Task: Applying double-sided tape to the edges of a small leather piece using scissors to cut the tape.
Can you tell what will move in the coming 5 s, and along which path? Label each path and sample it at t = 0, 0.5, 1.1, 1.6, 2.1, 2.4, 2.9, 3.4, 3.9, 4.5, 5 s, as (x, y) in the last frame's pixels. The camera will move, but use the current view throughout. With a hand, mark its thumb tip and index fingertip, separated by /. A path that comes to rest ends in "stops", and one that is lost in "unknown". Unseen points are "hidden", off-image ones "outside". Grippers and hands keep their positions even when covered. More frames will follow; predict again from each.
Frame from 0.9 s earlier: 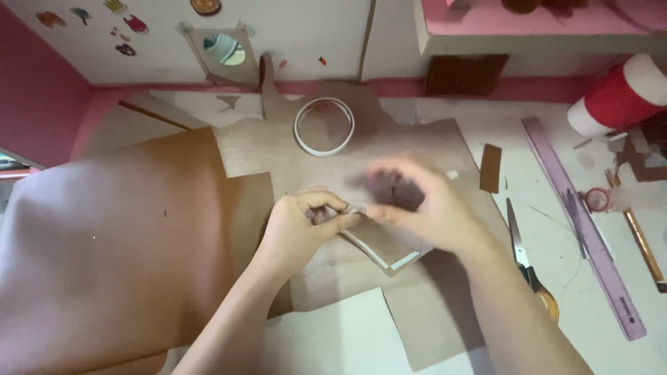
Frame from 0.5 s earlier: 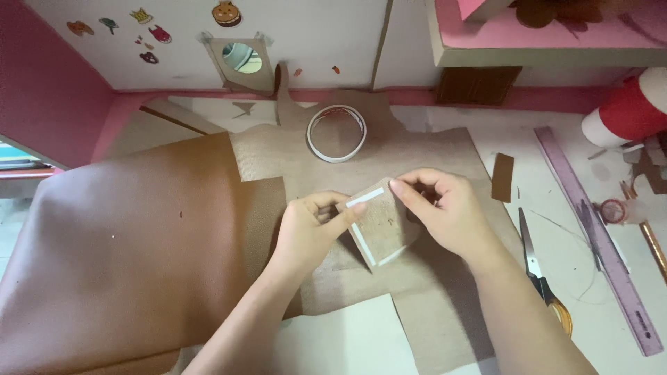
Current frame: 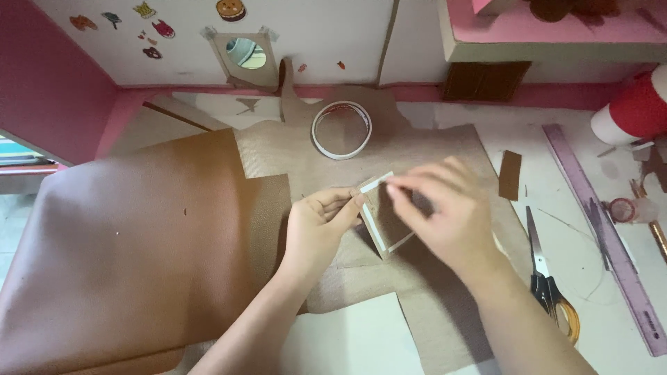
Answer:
small tan leather piece with taped edges: (386, 217) (387, 227) (389, 233) (391, 233) (386, 233) (386, 221) (374, 232) (368, 241) (371, 243) (369, 245) (375, 243)
white tape backing strip: (376, 182) (381, 183) (382, 187) (383, 186) (377, 186) (375, 187) (370, 193) (358, 193) hidden hidden hidden
left hand: (365, 199)/(364, 192) (369, 204)/(374, 192) (368, 209)/(375, 200) (370, 208)/(376, 199) (367, 199)/(370, 195) (351, 191)/(356, 188) (365, 198)/(365, 193) (363, 201)/(367, 201) (361, 200)/(368, 199) (360, 199)/(364, 203) (359, 202)/(362, 201)
right hand: (390, 184)/(391, 180) (379, 192)/(378, 193) (380, 195)/(383, 199) (384, 192)/(387, 197) (379, 203)/(377, 205) (398, 190)/(400, 173) (384, 202)/(386, 207) (377, 206)/(378, 212) (380, 207)/(384, 217) stops

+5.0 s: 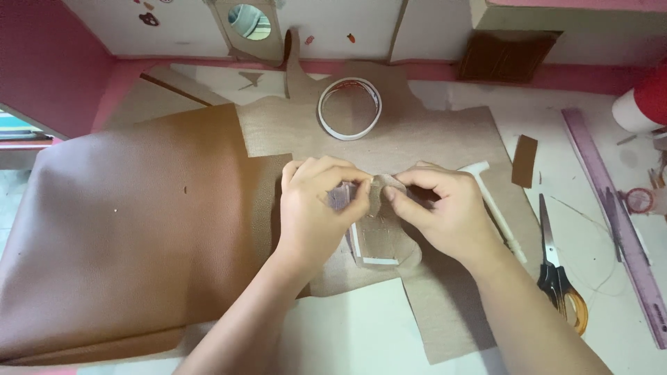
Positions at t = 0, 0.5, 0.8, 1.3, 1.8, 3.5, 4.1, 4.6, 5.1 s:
small tan leather piece with taped edges: (381, 227) (375, 204) (375, 204) (380, 209) (379, 226) (381, 221) (381, 225) (388, 226) (411, 188)
white tape backing strip: hidden (346, 161) (334, 162) (343, 167) (369, 174) hidden hidden hidden hidden
left hand: (366, 184)/(370, 183) (331, 159)/(335, 157) (318, 157)/(325, 156) (330, 159)/(338, 158) (358, 170)/(359, 168) (355, 189)/(359, 182) (374, 220)/(367, 181) (371, 212)/(368, 173) (366, 179)/(377, 178)
right hand: (391, 191)/(390, 197) (405, 180)/(396, 182) (405, 176)/(397, 178) (408, 176)/(395, 174) (385, 191)/(383, 182) outside (385, 191)/(391, 168) (389, 181)/(393, 180) (451, 149)/(451, 148)

